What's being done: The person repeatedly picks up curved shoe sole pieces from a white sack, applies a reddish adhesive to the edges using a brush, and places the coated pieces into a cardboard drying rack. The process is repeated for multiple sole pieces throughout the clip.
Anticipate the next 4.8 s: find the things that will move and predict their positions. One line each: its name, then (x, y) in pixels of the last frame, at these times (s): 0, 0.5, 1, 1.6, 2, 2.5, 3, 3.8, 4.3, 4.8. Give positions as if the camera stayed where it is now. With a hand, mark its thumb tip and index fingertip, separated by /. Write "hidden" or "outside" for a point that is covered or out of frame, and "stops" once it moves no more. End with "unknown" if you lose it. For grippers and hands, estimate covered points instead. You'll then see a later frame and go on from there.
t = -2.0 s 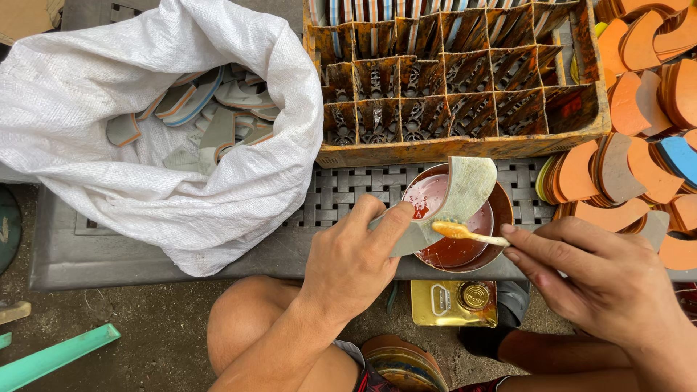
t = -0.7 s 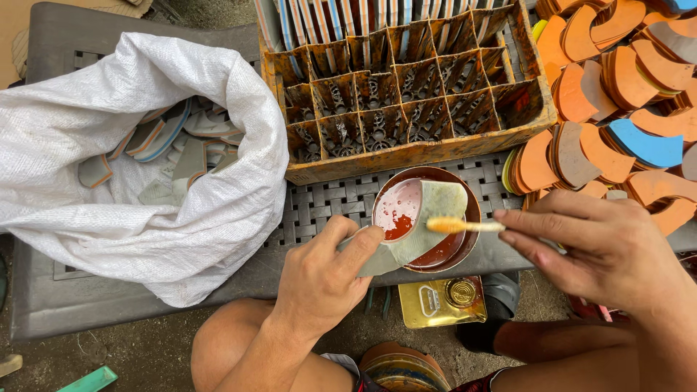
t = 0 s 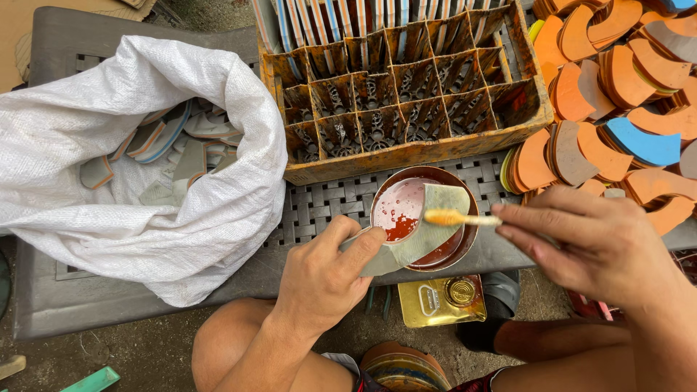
glue-coated toothbrush: (482, 220) (497, 196) (467, 234) (430, 252) (434, 240) (501, 193) (631, 136) (616, 149) (599, 158) (598, 162)
curved gray sole piece with orange stripe: (431, 232) (432, 244) (423, 229) (413, 220) (410, 221) (408, 223) (387, 219) (278, 106) (251, 17) (248, 45)
left hand: (364, 262)/(379, 233) (366, 264)/(384, 239) (365, 262)/(374, 230) (358, 258)/(365, 226) (360, 261)/(354, 217) (364, 253)/(350, 216) (375, 269)/(329, 212) (270, 148)/(255, 126) (247, 38)/outside (242, 29)/(225, 2)
right hand: (516, 233)/(505, 209) (520, 209)/(516, 181) (503, 253)/(488, 228) (460, 270)/(444, 242) (466, 257)/(453, 229) (506, 210)/(511, 183) (619, 169)/(628, 153) (618, 170)/(621, 154) (598, 185)/(589, 180) (599, 185)/(597, 175)

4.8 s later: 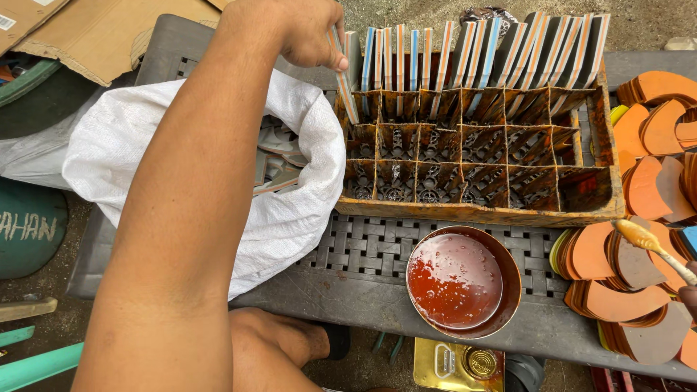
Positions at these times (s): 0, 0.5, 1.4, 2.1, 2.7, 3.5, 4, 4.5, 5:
glue-coated toothbrush: (675, 265) (673, 268) (671, 268) (669, 266) (654, 264) (648, 271) (645, 269) (636, 271) (573, 290)
curved gray sole piece with orange stripe: (343, 82) (349, 107) (346, 115) (343, 115) (372, 108) (341, 108) stops
left hand: (343, 68)/(333, 40) (351, 99)/(334, 82) (328, 100)/(327, 50) (336, 97)/(335, 90) (367, 94)/(368, 39) (334, 84)/(340, 56) (343, 75)/(343, 31) (246, 155)/(250, 159) (296, 144)/(287, 138)
right hand: (672, 290)/(671, 277) (674, 290)/(674, 277) (672, 288)/(675, 271) (672, 286)/(681, 272) (658, 285)/(671, 265) (652, 294)/(663, 274) (654, 295)/(664, 274) (643, 291)/(655, 275) (595, 316)/(607, 296)

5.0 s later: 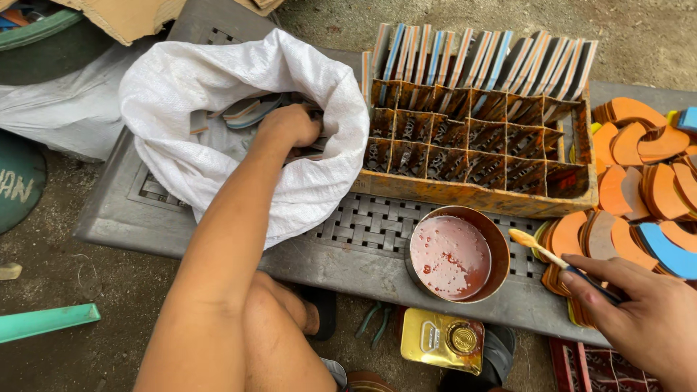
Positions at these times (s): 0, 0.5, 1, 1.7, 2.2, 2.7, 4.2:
glue-coated toothbrush: (553, 258) (474, 240) (465, 267) (460, 300) (587, 269) (546, 257) (526, 225)
curved gray sole piece with orange stripe: hidden (274, 131) (368, 200) (356, 187) (369, 168) (431, 231) (434, 220)
left hand: (319, 123)/(308, 119) (282, 148)/(267, 101) (371, 204)/(375, 172) (363, 199)/(370, 169) (373, 188)/(382, 167) (437, 258)/(435, 252) (443, 258)/(437, 255)
right hand: (571, 276)/(580, 263) (491, 260)/(485, 244) (484, 279)/(482, 274) (474, 320)/(472, 307) (612, 295)/(584, 276) (552, 289)/(559, 258) (517, 249)/(533, 223)

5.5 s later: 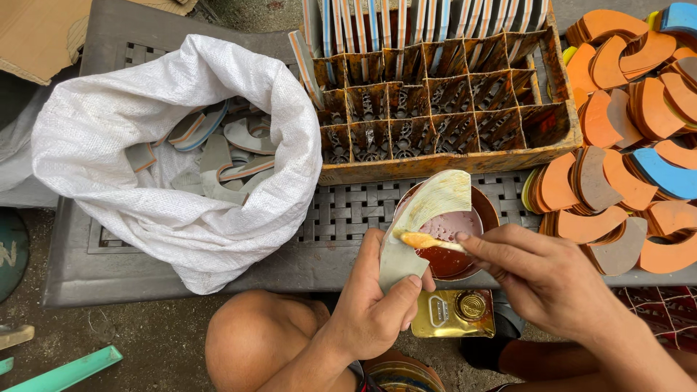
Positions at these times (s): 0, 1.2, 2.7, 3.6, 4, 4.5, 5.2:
glue-coated toothbrush: (449, 245) (471, 239) (491, 221) (527, 214) (524, 228) (502, 244) (516, 250)
curved gray sole piece with orange stripe: (405, 223) (402, 225) (430, 242) (438, 251) (444, 265) stops
left hand: (417, 280)/(409, 258) (414, 276)/(412, 250) (394, 273)/(396, 239) (382, 279)/(396, 248) (388, 286)/(404, 262) (386, 283)/(404, 259) (383, 281)/(402, 261)
right hand: (494, 268)/(467, 237) (530, 262)/(489, 229) (520, 246)/(512, 219) (551, 240)/(546, 209) (548, 249)/(535, 217) (542, 261)/(523, 232) (544, 263)/(531, 233)

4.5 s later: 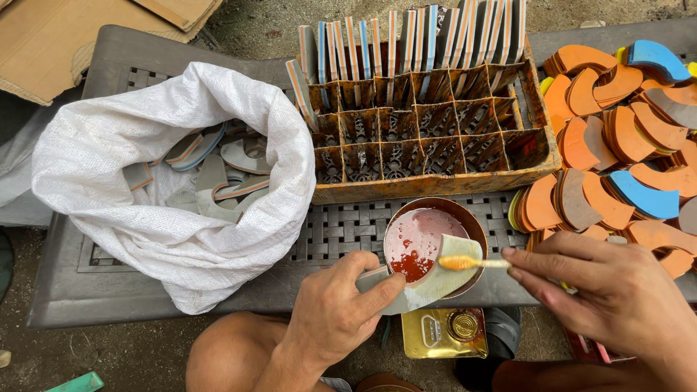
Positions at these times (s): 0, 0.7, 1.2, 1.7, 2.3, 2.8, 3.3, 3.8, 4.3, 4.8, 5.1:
glue-coated toothbrush: (493, 264) (506, 269) (523, 251) (470, 261) (458, 292) (471, 278) (488, 258) (537, 195) (638, 191) (618, 202) (601, 204)
curved gray sole piece with orange stripe: (436, 283) (433, 283) (434, 276) (419, 254) (415, 252) (415, 247) (421, 257) (435, 277) (246, 114) (305, 71) (321, 82)
left hand: (383, 301)/(400, 277) (380, 299)/(398, 278) (380, 296)/(395, 271) (375, 290)/(383, 254) (370, 284)/(377, 252) (368, 286)/(375, 249) (374, 292)/(381, 261) (382, 294)/(390, 269) (251, 142)/(219, 91) (290, 77)/(298, 40) (308, 72)/(317, 55)
right hand: (531, 280)/(513, 252) (533, 282)/(519, 253) (547, 259)/(545, 235) (499, 288)/(488, 261) (501, 311)/(473, 279) (497, 303)/(477, 272) (514, 261)/(510, 237) (561, 228)/(565, 205) (632, 217)/(630, 205) (631, 219)/(634, 208) (611, 222)/(615, 203)

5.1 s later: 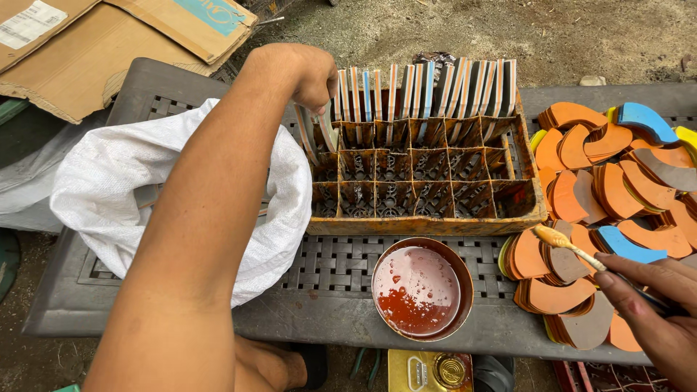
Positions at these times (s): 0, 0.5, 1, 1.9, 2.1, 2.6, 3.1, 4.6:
glue-coated toothbrush: (590, 259) (576, 267) (570, 266) (489, 291) (451, 297) (442, 319) (475, 284) (476, 292)
curved gray sole piece with orange stripe: (326, 124) (336, 136) (335, 120) (339, 124) stops
C-shaped gray sole piece with orange stripe: hidden hidden hidden (221, 200) (200, 191) (190, 286) (319, 258) (376, 274)
left hand: (315, 114)/(325, 99) (324, 125)/(349, 84) (328, 107)/(339, 57) (228, 219)/(204, 210) (200, 189)/(183, 173) (165, 326)/(178, 283) (312, 319)/(294, 250) (381, 307)/(385, 292)
right hand: (599, 279)/(605, 259) (587, 292)/(590, 266) (581, 292)/(583, 268) (506, 312)/(502, 285) (464, 308)/(465, 290) (446, 318)/(450, 313) (488, 324)/(491, 306) (479, 326)/(478, 296)

